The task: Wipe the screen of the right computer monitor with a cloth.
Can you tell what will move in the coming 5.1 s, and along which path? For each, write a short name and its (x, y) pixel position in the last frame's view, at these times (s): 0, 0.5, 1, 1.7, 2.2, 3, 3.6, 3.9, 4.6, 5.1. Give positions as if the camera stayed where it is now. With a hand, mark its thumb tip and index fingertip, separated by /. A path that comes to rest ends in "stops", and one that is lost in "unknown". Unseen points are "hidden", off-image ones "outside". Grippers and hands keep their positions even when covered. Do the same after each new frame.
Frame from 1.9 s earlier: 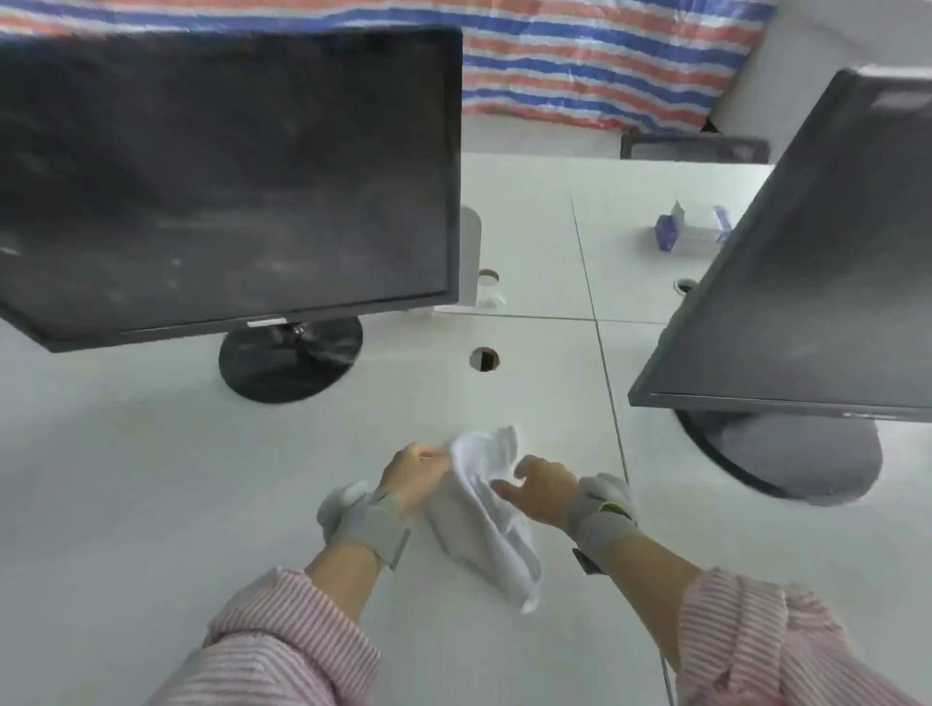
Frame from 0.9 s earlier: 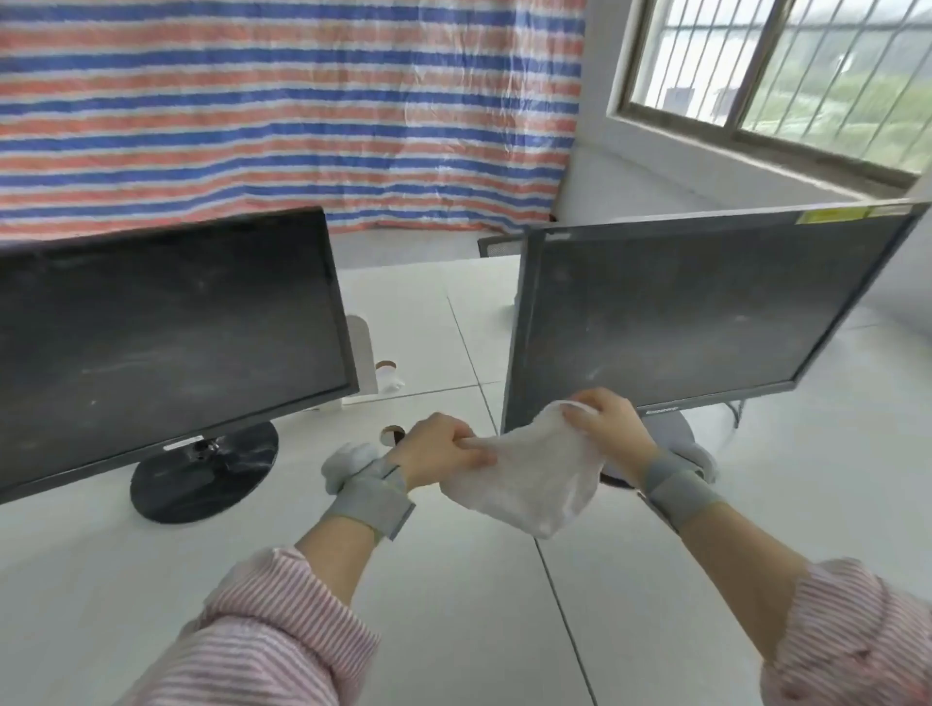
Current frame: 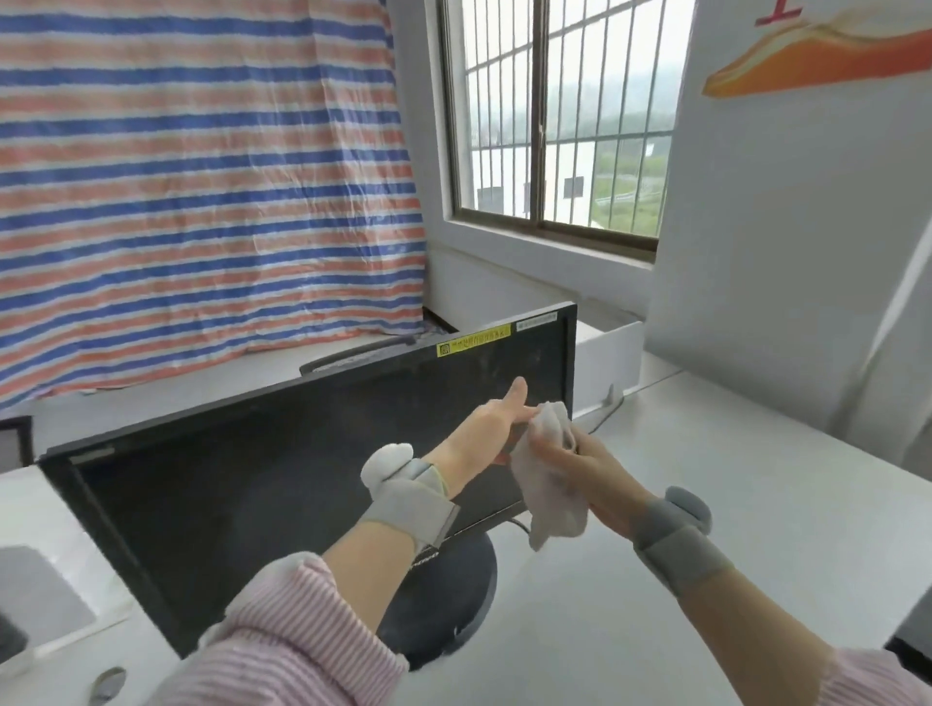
white cloth: (549, 473) (592, 304) (552, 376) (521, 337) (470, 330) (274, 406) (174, 471) (107, 540) (155, 533) (195, 611)
left hand: (525, 382)/(552, 414) (480, 333)/(466, 331) (481, 341)/(470, 337) (279, 363)/(266, 408) (214, 379)/(204, 435) (49, 436)/(94, 422) (86, 485)/(138, 489) (87, 494)/(133, 503) (99, 496)/(138, 500) (100, 494)/(137, 492)
right hand: (528, 432)/(518, 430) (587, 318)/(598, 286) (559, 358)/(567, 351) (512, 338)/(536, 314) (466, 326)/(473, 303) (240, 381)/(244, 386) (108, 418)/(136, 405) (97, 523)/(88, 508) (173, 544)/(144, 535) (234, 611)/(186, 609)

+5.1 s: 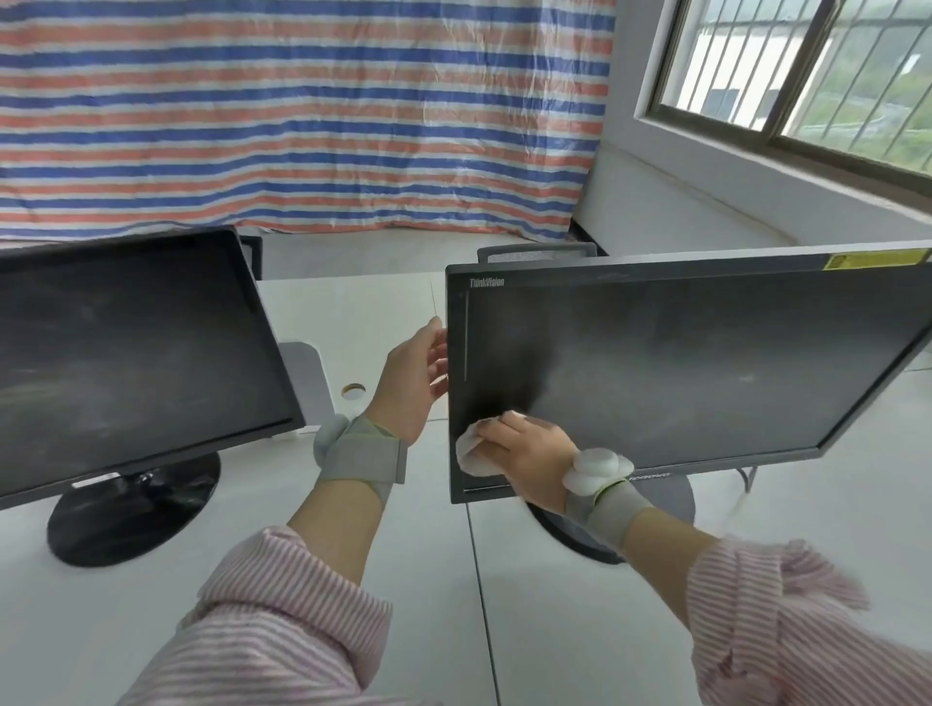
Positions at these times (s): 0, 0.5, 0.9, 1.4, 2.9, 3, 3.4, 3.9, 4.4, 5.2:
white cloth: (478, 448) (652, 367) (623, 298) (551, 446) (612, 412) (600, 438) (623, 480) (827, 314) (707, 361) (745, 440)
left hand: (443, 321)/(467, 328) (452, 239)/(475, 243) (456, 239)/(481, 256) (454, 248)/(477, 260) (584, 253)/(564, 269) (584, 253)/(563, 268) (594, 254)/(570, 269) (654, 246)/(622, 260) (657, 260)/(630, 262) (681, 267)/(641, 250)
right hand: (509, 461)/(472, 445) (656, 343)/(633, 321) (620, 310)/(621, 280) (557, 471)/(527, 464) (618, 435)/(590, 418) (611, 470)/(580, 448) (649, 492)/(614, 493) (830, 325)/(832, 292) (708, 383)/(691, 356) (774, 464)/(738, 436)

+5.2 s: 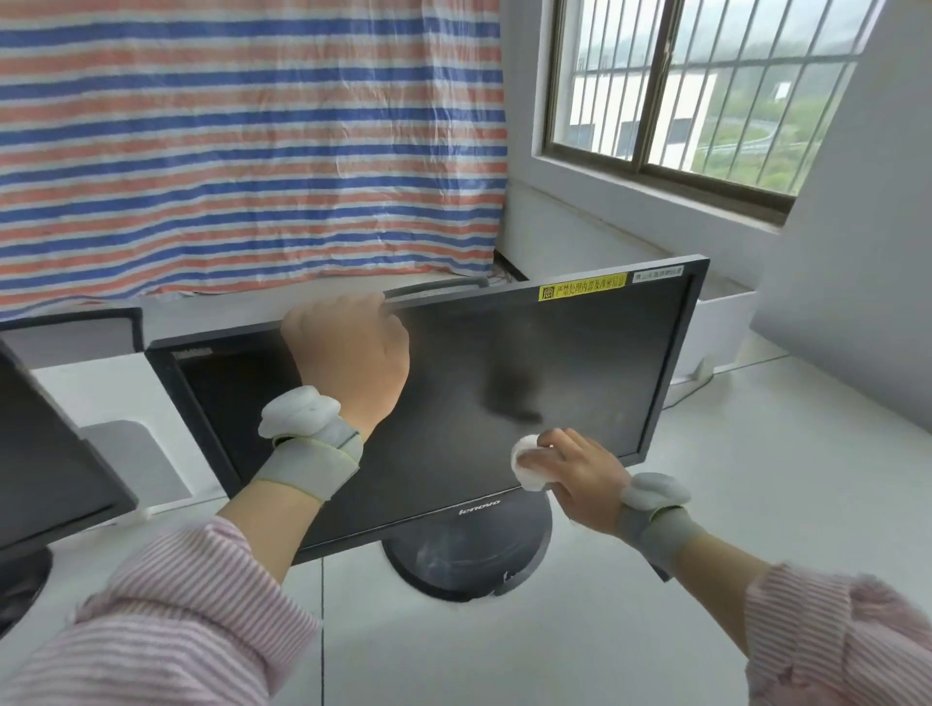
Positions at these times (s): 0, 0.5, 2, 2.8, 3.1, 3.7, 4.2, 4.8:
white cloth: (530, 461) (574, 327) (600, 440) (579, 431) (601, 425) (612, 444) (588, 470) (606, 460)
left hand: (393, 316)/(375, 302) (450, 295)/(444, 300) (485, 283)/(460, 292) (541, 289)/(519, 284) (537, 292)/(516, 282) stops
right hand: (558, 481)/(522, 459) (580, 342)/(568, 316) (611, 446)/(590, 442) (600, 444)/(571, 428) (607, 439)/(589, 425) (617, 456)/(603, 451) (597, 487)/(579, 491) (617, 462)/(606, 449)

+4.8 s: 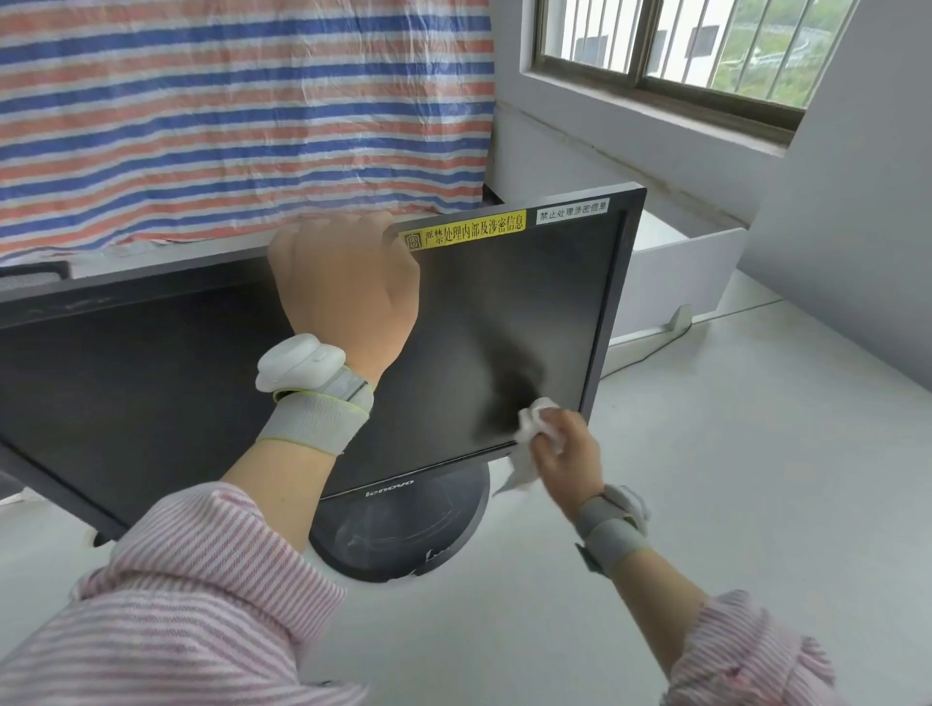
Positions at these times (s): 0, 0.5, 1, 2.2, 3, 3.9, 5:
white cloth: (532, 437) (553, 423) (450, 459) (130, 595) (140, 591) (168, 572) (375, 524)
left hand: (396, 239)/(377, 223) (422, 465)/(437, 440) (177, 581)/(185, 583) (95, 503)/(141, 512) (107, 510)/(139, 517) (121, 517)/(151, 520) (232, 542)/(271, 517)
right hand: (540, 439)/(534, 422) (558, 423)/(559, 409) (453, 457)/(454, 448) (129, 528)/(132, 544) (146, 540)/(158, 540) (167, 541)/(171, 559) (387, 474)/(385, 490)

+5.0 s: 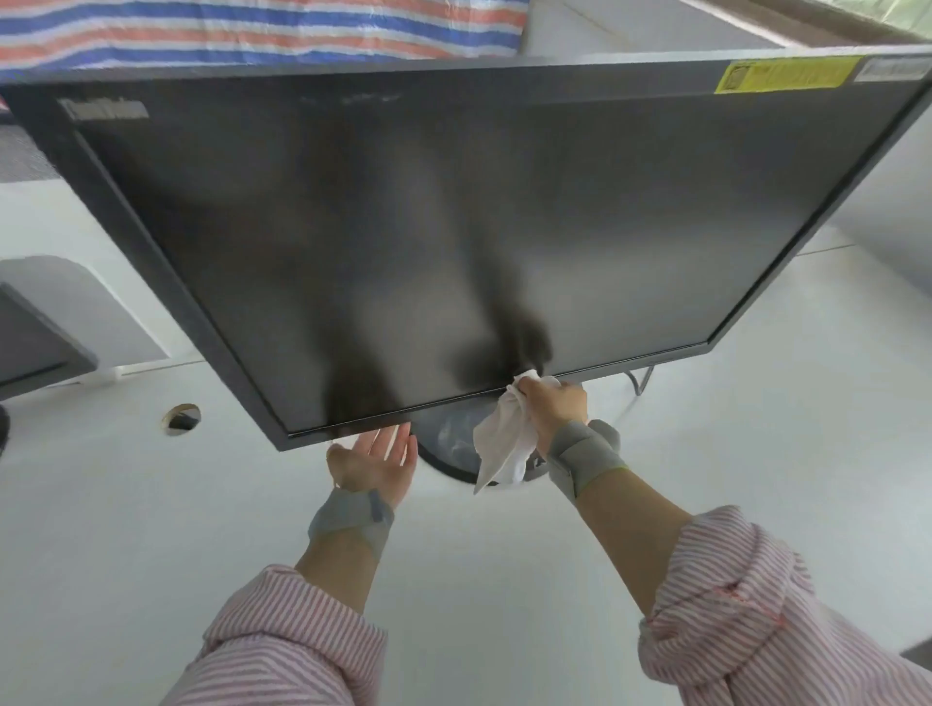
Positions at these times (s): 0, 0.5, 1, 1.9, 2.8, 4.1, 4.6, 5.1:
white cloth: (508, 429) (670, 397) (697, 363) (678, 371) (368, 423) (329, 453) (378, 435) (408, 436)
left hand: (350, 439)/(380, 417) (440, 398)/(463, 378) (458, 387)/(473, 356) (458, 389)/(470, 359) (242, 414)/(290, 409) (242, 411)/(288, 411) (248, 418)/(287, 416) (256, 423)/(284, 420)
right hand: (520, 380)/(520, 396) (705, 353)/(696, 369) (710, 340)/(700, 359) (687, 345)/(674, 365) (367, 419)/(371, 434) (325, 447)/(314, 446) (380, 446)/(371, 436) (411, 449)/(403, 446)

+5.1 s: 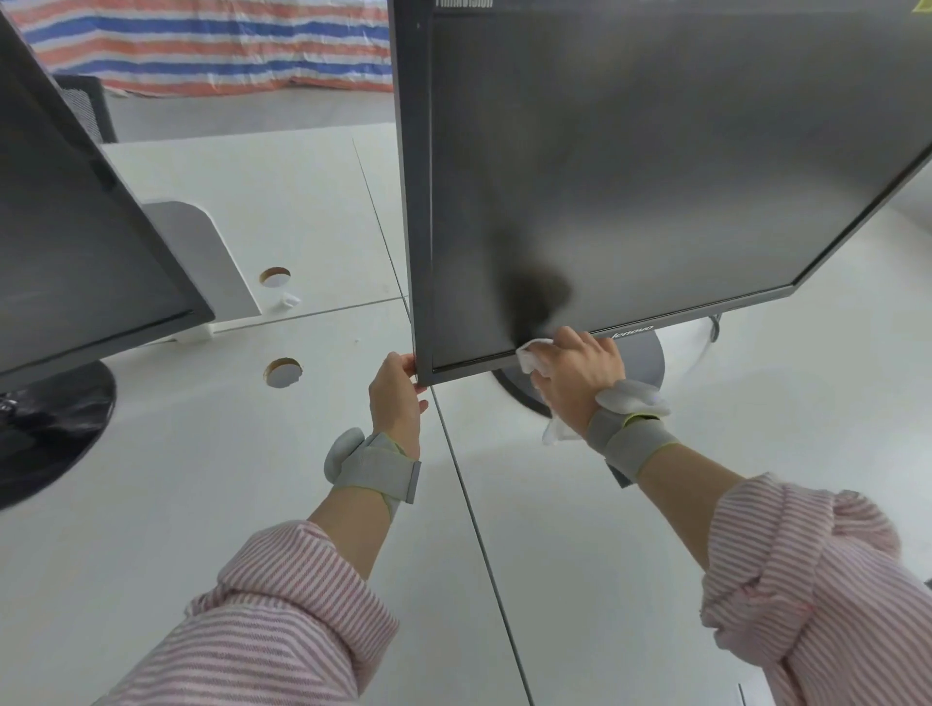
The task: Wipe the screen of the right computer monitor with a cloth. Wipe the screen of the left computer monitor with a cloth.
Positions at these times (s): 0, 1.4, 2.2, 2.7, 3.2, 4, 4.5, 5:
white cloth: (539, 371) (593, 427) outside outside outside outside outside outside
left hand: (396, 361)/(427, 357) (544, 378)/(548, 384) outside outside outside outside outside unknown
right hand: (541, 383)/(534, 380) (584, 385)/(618, 404) outside outside outside outside outside outside

